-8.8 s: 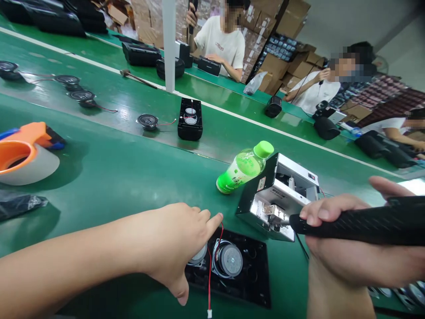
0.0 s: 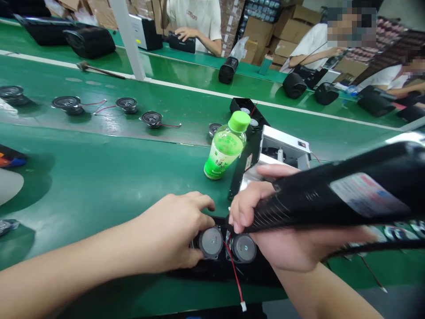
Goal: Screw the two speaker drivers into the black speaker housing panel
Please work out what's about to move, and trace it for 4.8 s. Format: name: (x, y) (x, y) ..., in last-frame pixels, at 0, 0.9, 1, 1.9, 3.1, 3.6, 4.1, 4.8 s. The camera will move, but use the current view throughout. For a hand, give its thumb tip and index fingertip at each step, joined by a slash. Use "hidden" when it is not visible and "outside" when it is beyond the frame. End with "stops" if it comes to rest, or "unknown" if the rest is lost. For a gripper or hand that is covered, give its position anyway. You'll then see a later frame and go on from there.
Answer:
black electric screwdriver: hidden (291, 174) (290, 177) (263, 195) hidden (412, 165) (359, 216) (283, 289)
left hand: (196, 248)/(211, 237) (196, 245)/(213, 232) (196, 246)/(214, 233) (192, 249)/(201, 244) (200, 260)/(208, 233) (205, 265)/(207, 235) (203, 259)/(206, 236) (202, 255)/(204, 238)

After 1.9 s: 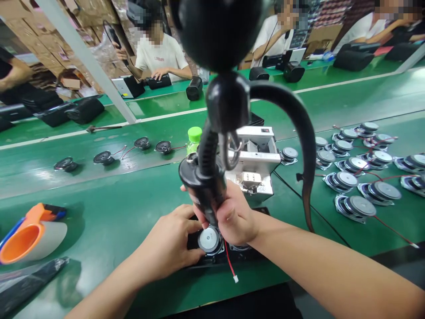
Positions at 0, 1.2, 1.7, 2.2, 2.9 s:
black electric screwdriver: (206, 184) (302, 146) (282, 133) (258, 178) (223, 243)
left hand: (196, 248)/(203, 242) (207, 257)/(210, 232) (212, 260)/(209, 235) (210, 256)/(209, 235) (207, 252)/(207, 237)

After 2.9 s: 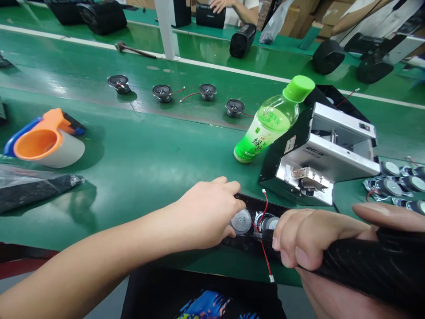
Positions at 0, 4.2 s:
black speaker housing panel with two drivers: (255, 229) (280, 238)
left hand: (231, 231)/(233, 216) (222, 258)/(253, 201)

